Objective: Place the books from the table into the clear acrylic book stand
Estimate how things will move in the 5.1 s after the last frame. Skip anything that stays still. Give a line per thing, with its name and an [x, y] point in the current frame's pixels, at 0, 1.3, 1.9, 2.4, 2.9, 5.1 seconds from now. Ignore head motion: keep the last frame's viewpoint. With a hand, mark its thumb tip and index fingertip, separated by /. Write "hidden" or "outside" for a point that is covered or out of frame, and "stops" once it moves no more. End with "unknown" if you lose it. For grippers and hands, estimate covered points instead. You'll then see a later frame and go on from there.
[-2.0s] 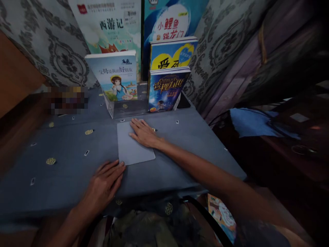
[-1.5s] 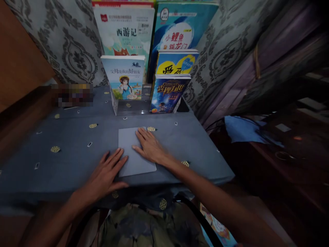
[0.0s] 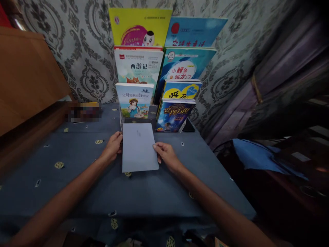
gray notebook: [139, 146] [141, 151] [141, 151] [142, 150] [142, 150] [146, 159]
left hand: [124, 134]/[124, 135] [131, 143]/[133, 137] [150, 156]/[156, 153] [146, 179]/[157, 175] [124, 174]/[128, 173] [141, 152]/[145, 148]
right hand: [151, 145]/[154, 151] [151, 139]/[145, 132] [150, 139]/[145, 132] [149, 142]/[145, 133] [122, 163]/[119, 152] [156, 153]/[149, 154]

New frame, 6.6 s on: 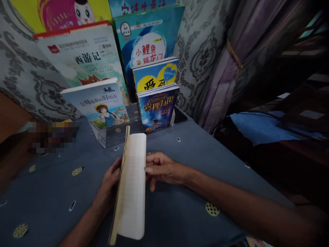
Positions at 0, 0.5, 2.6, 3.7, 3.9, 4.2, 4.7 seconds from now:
gray notebook: [130, 184] [135, 177] [114, 143] [91, 97] [89, 94] [94, 98] [101, 107]
right hand: [147, 171]/[135, 171] [144, 162]/[143, 166] [135, 148]/[132, 149] [117, 104]/[114, 105] [118, 102]/[111, 100] [118, 105]/[114, 102] [122, 110]/[118, 106]

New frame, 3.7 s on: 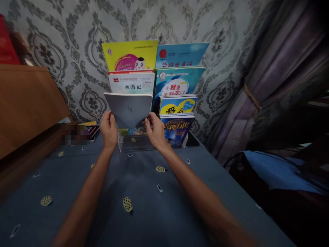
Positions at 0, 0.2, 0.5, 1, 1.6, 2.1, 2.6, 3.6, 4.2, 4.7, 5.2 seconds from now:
gray notebook: [130, 111] [130, 109] [131, 112] [132, 118] stops
red and black book with lion mask cover: [82, 133] [82, 133] [82, 133] [82, 133] [82, 133] [82, 133] [82, 133] [82, 133] [82, 134] [83, 147] [88, 172]
left hand: [112, 113]/[115, 113] [112, 113]/[114, 112] [115, 115]/[117, 115] [117, 120]/[118, 120] [118, 123]/[117, 116] [118, 124]/[120, 121] [119, 124]/[119, 121] [105, 129]/[104, 123] [91, 139]/[91, 136] [87, 155]/[91, 152] [103, 178]/[104, 176]
right hand: [146, 120]/[143, 119] [147, 118]/[142, 116] [146, 120]/[143, 117] [146, 124]/[143, 120] [144, 126]/[145, 116] [143, 126]/[144, 116] [143, 127]/[144, 116] [143, 123]/[137, 111] [115, 171]/[110, 170] [116, 170]/[109, 167] [117, 164]/[110, 162]

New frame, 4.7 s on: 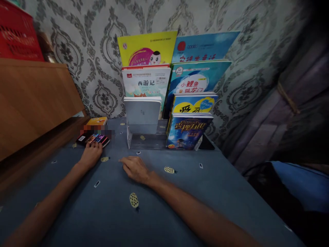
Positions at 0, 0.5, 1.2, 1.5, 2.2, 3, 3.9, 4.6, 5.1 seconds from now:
red and black book with lion mask cover: [94, 140] [98, 165] [125, 181] [142, 197] [150, 192] [148, 192] [146, 177] [148, 178] [148, 179]
left hand: [97, 149]/[101, 145] [111, 172]/[112, 170] [117, 171]/[116, 160] [136, 175]/[142, 166] [140, 167]/[146, 161] [125, 181]/[128, 171] [135, 163]/[138, 157] [151, 199]/[167, 203] [149, 199]/[165, 202]
right hand: [123, 165]/[117, 162] [125, 160]/[118, 157] [135, 183]/[129, 181] [140, 190]/[134, 190] [141, 191]/[136, 182] [130, 178]/[129, 165] [157, 161]/[151, 154] stops

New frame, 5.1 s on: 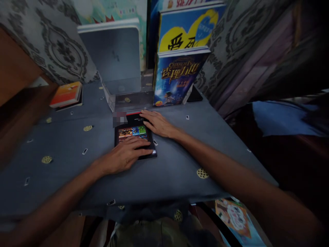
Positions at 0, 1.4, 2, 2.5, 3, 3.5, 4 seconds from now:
red and black book with lion mask cover: [135, 137] [131, 138] [133, 147] [140, 174] [123, 138] [131, 117] [129, 137]
left hand: [138, 153]/[153, 153] [111, 121]/[118, 112] [115, 123]/[121, 120] [122, 131]/[124, 138] unknown
right hand: [143, 122]/[138, 115] [121, 165]/[111, 162] [122, 188]/[115, 165] [139, 207]/[118, 199] [117, 146]/[127, 148] [141, 103]/[158, 111] [143, 116]/[149, 122]

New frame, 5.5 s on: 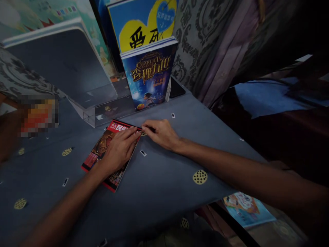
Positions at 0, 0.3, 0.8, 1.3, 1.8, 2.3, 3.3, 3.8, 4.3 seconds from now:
red and black book with lion mask cover: [113, 153] [113, 153] [113, 154] [113, 153] [113, 153] [113, 154] [107, 151] [107, 150] [105, 151]
left hand: [136, 140]/[144, 134] [136, 140]/[143, 135] [139, 144]/[142, 139] [136, 141]/[133, 142] [135, 140]/[132, 142] [138, 142]/[140, 133] [120, 137]/[111, 129] [119, 136]/[121, 130] [117, 167]/[128, 162]
right hand: [143, 127]/[141, 131] [144, 127]/[141, 131] [144, 127]/[141, 130] [144, 123]/[142, 128] [144, 122]/[139, 124] [144, 126]/[142, 130] [121, 132]/[117, 128] [123, 129]/[115, 126] [121, 130]/[115, 126]

